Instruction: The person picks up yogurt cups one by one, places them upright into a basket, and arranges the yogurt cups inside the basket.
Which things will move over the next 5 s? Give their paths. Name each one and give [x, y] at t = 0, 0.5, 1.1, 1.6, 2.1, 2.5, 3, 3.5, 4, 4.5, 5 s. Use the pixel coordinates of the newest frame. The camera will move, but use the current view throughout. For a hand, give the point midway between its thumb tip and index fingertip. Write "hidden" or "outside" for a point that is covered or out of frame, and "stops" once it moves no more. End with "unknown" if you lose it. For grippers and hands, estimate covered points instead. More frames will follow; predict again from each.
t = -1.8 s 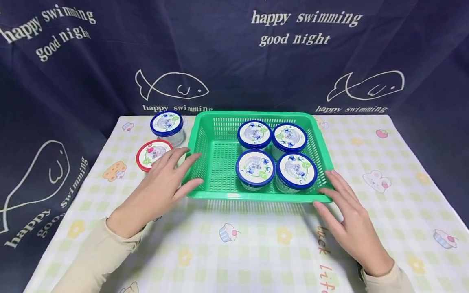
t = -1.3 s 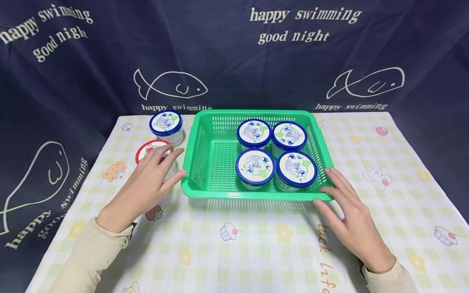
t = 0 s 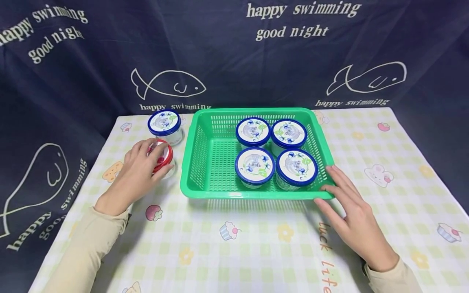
yogurt cup with red-rimmed lid: [155, 158] [157, 159] [157, 158] [156, 157] [159, 147] [159, 138] [167, 130] [179, 128] [185, 126] [197, 123] [205, 126]
left hand: [173, 156] [173, 154] [173, 153] [171, 152] [174, 145] [174, 136] [184, 126] [196, 125] [202, 124] [212, 123] [220, 126]

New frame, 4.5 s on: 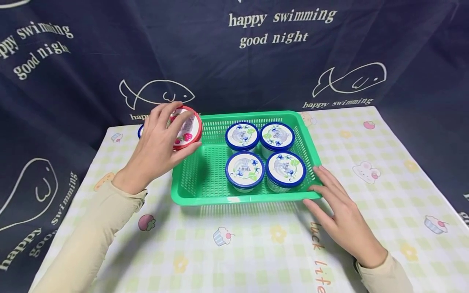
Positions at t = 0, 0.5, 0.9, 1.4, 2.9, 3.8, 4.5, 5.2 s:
yogurt cup with red-rimmed lid: [183, 130] [191, 132] [196, 136] [201, 139] [208, 141] stops
left hand: [200, 130] [208, 131] [212, 137] [217, 141] [224, 143] [226, 145] [220, 141] [209, 133]

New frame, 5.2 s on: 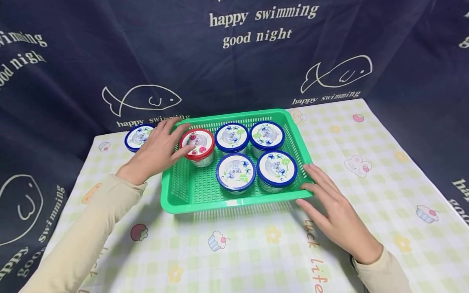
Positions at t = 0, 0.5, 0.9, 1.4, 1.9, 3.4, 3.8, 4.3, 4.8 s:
left hand: [197, 136] [183, 134] [174, 134] [169, 135] [165, 136] [160, 133] stops

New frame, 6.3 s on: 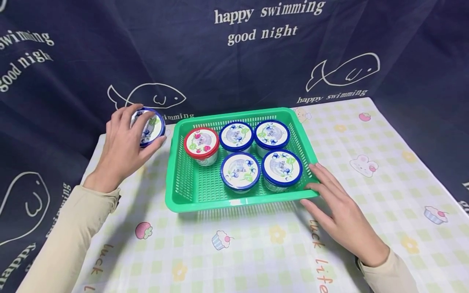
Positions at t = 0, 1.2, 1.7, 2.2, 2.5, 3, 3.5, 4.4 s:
yogurt cup with blue-rimmed lid: [147, 130] [174, 142] [190, 153] [196, 161] [196, 163] [197, 170] [197, 173] [202, 177]
left hand: [162, 127] [192, 141] [208, 153] [214, 164] [214, 166] [216, 171] [215, 172] [215, 176]

